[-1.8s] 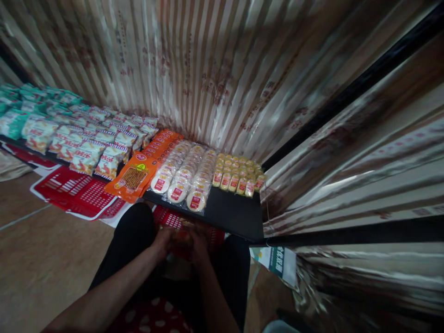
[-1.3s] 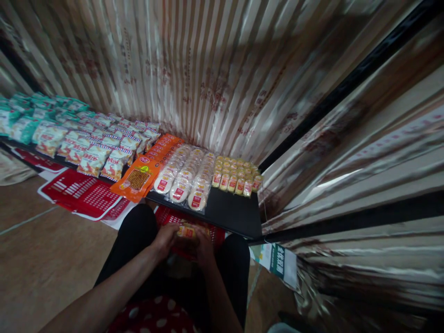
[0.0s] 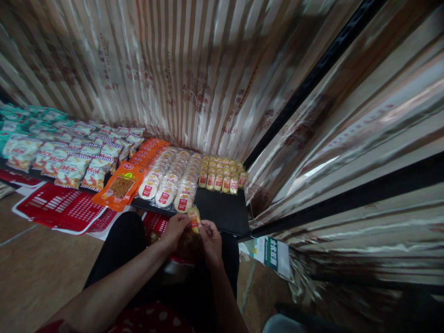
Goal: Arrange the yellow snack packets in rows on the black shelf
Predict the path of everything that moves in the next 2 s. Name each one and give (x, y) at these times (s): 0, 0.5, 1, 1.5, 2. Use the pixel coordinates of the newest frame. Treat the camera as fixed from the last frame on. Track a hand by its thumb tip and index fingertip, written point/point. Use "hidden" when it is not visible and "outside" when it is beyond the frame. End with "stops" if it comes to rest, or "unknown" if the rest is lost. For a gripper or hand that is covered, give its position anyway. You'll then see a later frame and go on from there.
yellow snack packet with red label: (194, 220) (205, 213) (215, 211) (227, 206) (237, 202)
left hand: (193, 219)/(189, 222) (204, 218)/(203, 215) (216, 214)/(214, 212) (224, 210)/(225, 207) (236, 206)/(237, 203)
right hand: (199, 224)/(200, 223) (208, 219)/(209, 215) (218, 218)/(218, 214) (230, 213)/(231, 210) (238, 209)/(241, 205)

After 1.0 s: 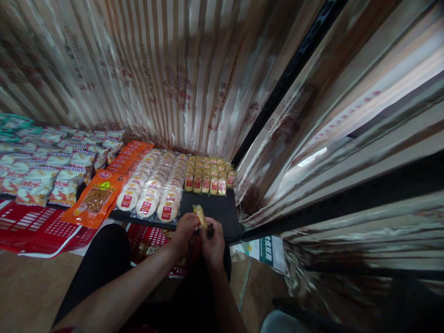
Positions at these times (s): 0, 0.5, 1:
yellow snack packet with red label: (201, 217) (214, 210) (225, 204)
left hand: (201, 221)/(200, 218) (211, 215)/(212, 212) (224, 208)/(225, 205)
right hand: (204, 226)/(204, 220) (218, 218)/(219, 214) (226, 212)/(229, 207)

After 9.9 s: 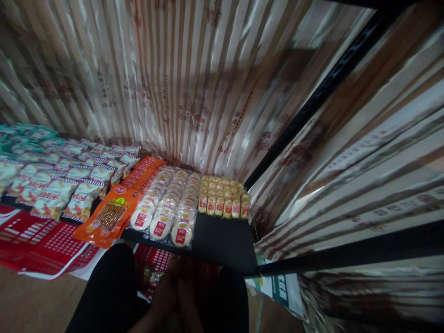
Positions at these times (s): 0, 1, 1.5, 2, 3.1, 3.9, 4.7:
yellow snack packet with red label: hidden hidden hidden (177, 287) (175, 288) (182, 275) (207, 262)
left hand: (172, 280)/(175, 275) (168, 292)/(176, 283) (163, 292)/(173, 276) (166, 297)/(175, 280) (169, 287)/(175, 281) (177, 277)/(178, 261) (201, 264)/(202, 255)
right hand: (174, 271)/(173, 266) (178, 277)/(176, 278) unknown

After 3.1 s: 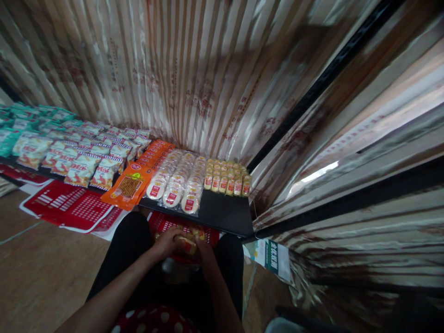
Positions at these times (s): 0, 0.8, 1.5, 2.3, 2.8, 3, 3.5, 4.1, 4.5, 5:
yellow snack packet with red label: (186, 242) (191, 233) (212, 223) (216, 206) (214, 197) (214, 193) (209, 188) stops
left hand: (181, 241)/(186, 238) (188, 233)/(188, 223) (207, 225)/(208, 220) (211, 212)/(214, 205) (214, 207)/(216, 196) (214, 203)/(216, 195) (214, 198)/(215, 191) (214, 197)/(215, 191) (214, 197)/(215, 192) (215, 203)/(219, 198)

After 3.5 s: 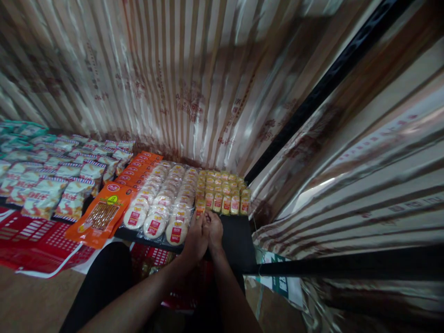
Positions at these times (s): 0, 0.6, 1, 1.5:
left hand: (205, 225)/(206, 214) (204, 223)/(206, 214) (204, 224)/(206, 215) (206, 232)/(212, 223)
right hand: (204, 216)/(201, 213) (203, 216)/(203, 209) (204, 219)/(202, 210) (205, 229)/(200, 220)

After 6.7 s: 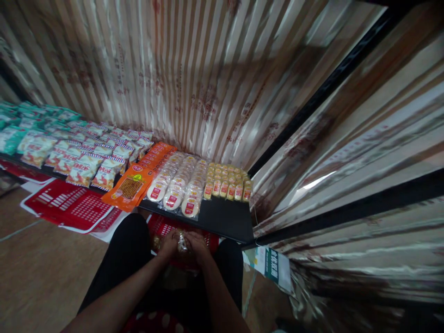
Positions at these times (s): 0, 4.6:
left hand: (178, 235)/(181, 236) (189, 233)/(185, 238)
right hand: (184, 232)/(184, 237) (193, 247)/(190, 248)

